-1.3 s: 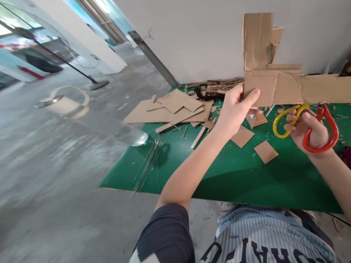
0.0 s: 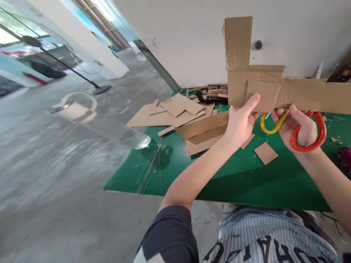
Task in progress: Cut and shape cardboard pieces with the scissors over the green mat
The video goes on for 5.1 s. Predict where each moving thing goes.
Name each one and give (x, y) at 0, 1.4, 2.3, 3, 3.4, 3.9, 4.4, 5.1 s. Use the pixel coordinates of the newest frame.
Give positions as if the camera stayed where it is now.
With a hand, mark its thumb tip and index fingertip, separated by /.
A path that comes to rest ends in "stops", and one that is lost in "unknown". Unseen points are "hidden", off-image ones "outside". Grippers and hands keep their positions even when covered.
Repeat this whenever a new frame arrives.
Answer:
scissors with red and yellow handles: (297, 120) (286, 123) (290, 119) (292, 119) (291, 119) (290, 119) (290, 119) (284, 109)
L-shaped cardboard sheet: (282, 88) (256, 90) (259, 91) (257, 93) (256, 94) (255, 95) (254, 95) (203, 68)
small cardboard square: (263, 96) (272, 102) (277, 99) (276, 98) (274, 99) (273, 100) (273, 100) (219, 67)
left hand: (259, 91)/(254, 84) (260, 95)/(258, 95) (270, 106)/(264, 91) (268, 104)/(262, 93) (266, 104)/(260, 91) (267, 106)/(259, 92) (267, 106)/(261, 94) (215, 77)/(214, 76)
right hand: (288, 104)/(289, 107) (273, 112)/(280, 117) (278, 108)/(281, 113) (280, 109)/(284, 114) (279, 107)/(283, 113) (276, 110)/(281, 112) (278, 110)/(281, 112) (272, 119)/(277, 108)

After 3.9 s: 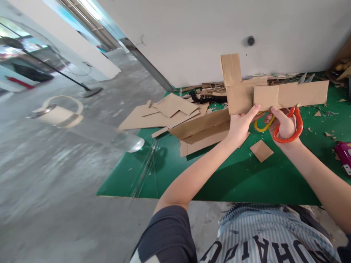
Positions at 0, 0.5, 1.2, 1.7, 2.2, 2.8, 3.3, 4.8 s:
scissors with red and yellow handles: (284, 116) (283, 116) (278, 106) (265, 113) (265, 114) (267, 114) (268, 113) (274, 112)
L-shaped cardboard sheet: (248, 92) (247, 93) (193, 66) (218, 80) (220, 83) (222, 84) (222, 84) (212, 69)
small cardboard square: (266, 97) (266, 98) (209, 65) (237, 80) (239, 83) (243, 84) (243, 83) (244, 78)
left hand: (260, 103)/(252, 89) (260, 103)/(254, 92) (206, 75)/(205, 74) (231, 88)/(230, 90) (234, 91)/(233, 93) (238, 92)/(238, 94) (237, 91)/(238, 92) (238, 85)/(234, 85)
right hand: (269, 107)/(275, 109) (271, 107)/(275, 109) (267, 116)/(272, 105) (259, 121)/(257, 118) (260, 120)/(256, 116) (259, 120)/(259, 116) (261, 117)/(261, 117) (265, 117)/(264, 112)

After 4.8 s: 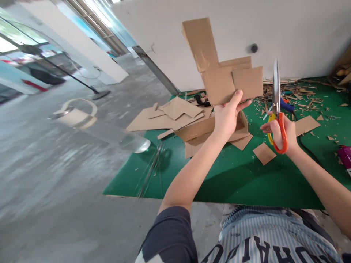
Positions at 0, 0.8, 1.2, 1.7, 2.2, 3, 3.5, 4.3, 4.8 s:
scissors with red and yellow handles: (277, 115) (277, 111) (274, 116) (272, 117) (269, 120) (269, 122) (268, 122) (273, 117) (268, 121)
L-shaped cardboard sheet: (218, 75) (224, 68) (225, 69) (231, 77) (231, 80) (237, 83) (240, 86) (248, 78) (241, 83)
small cardboard square: (248, 83) (243, 93) (243, 99) (245, 104) (244, 107) (248, 112) (249, 116) (257, 156) (257, 156)
left hand: (242, 89)/(238, 89) (237, 95)/(224, 74) (234, 97)/(220, 77) (238, 102)/(226, 80) (237, 105)/(230, 91) (241, 113)/(236, 95) (243, 115)/(241, 98) (245, 89)/(246, 95) (243, 86)/(244, 93)
right hand: (268, 120)/(266, 116) (269, 130)/(269, 108) (267, 132)/(266, 113) (263, 130)/(267, 118) (261, 131)/(266, 122) (260, 130)/(265, 122) (261, 133)/(263, 122) (268, 124)/(267, 125) (264, 131)/(263, 125)

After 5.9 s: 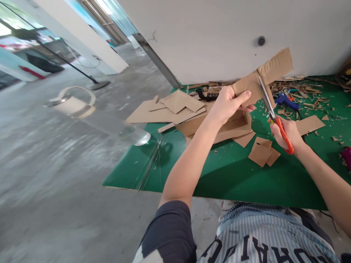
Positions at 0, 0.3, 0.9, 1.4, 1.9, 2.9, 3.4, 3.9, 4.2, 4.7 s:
L-shaped cardboard sheet: (252, 85) (251, 85) (252, 85) (252, 83) (246, 76) (243, 80) (245, 83) (258, 93) stops
left hand: (253, 90)/(251, 99) (254, 90)/(251, 99) (254, 91)/(252, 99) (256, 87)/(253, 99) (248, 80)/(248, 87) (246, 84)/(243, 91) (251, 84)/(247, 92) (265, 95)/(255, 107) (265, 96)/(256, 109) (265, 96)/(255, 111)
right hand: (269, 123)/(269, 127) (266, 127)/(266, 125) (268, 123)/(267, 126) (270, 121)/(275, 128) (266, 130)/(263, 129) (273, 129)/(266, 131) (273, 132)/(265, 131) (270, 123)/(265, 124) stops

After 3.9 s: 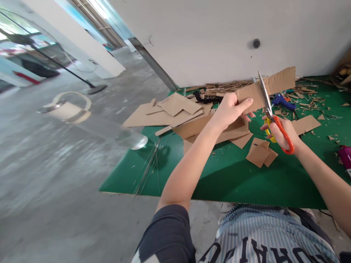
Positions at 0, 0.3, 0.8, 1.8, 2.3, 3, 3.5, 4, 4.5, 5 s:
scissors with red and yellow handles: (271, 117) (272, 117) (273, 117) (283, 111) (290, 109) (334, 93) (323, 95) (317, 99) (311, 103) (306, 106)
long cardboard strip: (305, 124) (305, 124) (305, 124) (305, 124) (305, 124) (304, 126) (300, 124) (288, 103) (295, 98) (293, 100)
left hand: (260, 97)/(250, 109) (260, 98)/(252, 111) (260, 98)/(251, 113) (256, 154)/(256, 141) (255, 155)/(264, 142) (287, 135)/(296, 118) (303, 139)/(295, 123) (275, 121)/(276, 99) (273, 118)/(274, 97) (270, 118)/(275, 94)
right hand: (267, 124)/(262, 125) (266, 121)/(269, 131) (265, 122)/(269, 130) (276, 112)/(279, 124) (286, 107)/(280, 118) (323, 93)/(323, 97) (314, 96)/(316, 105) unknown

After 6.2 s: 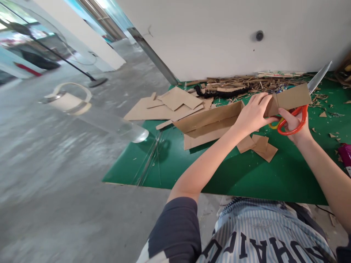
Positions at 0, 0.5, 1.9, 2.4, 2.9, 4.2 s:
scissors with red and yellow handles: (299, 110) (297, 112) (284, 111) (289, 106) (292, 103) (288, 101)
L-shaped cardboard sheet: (271, 106) (271, 105) (268, 111) (262, 111) (264, 109) (266, 111)
long cardboard strip: (292, 99) (293, 97) (266, 127) (267, 120) (269, 118) (272, 122)
left hand: (273, 117)/(271, 97) (268, 114)/(271, 95) (261, 122)/(276, 99) (268, 119)/(277, 95) (267, 110)/(272, 96) (266, 109)/(264, 115)
right hand: (278, 109)/(285, 98) (277, 109)/(285, 94) (269, 129)/(275, 124) (271, 115)/(276, 107) (272, 113)/(278, 105) (270, 115)/(280, 102)

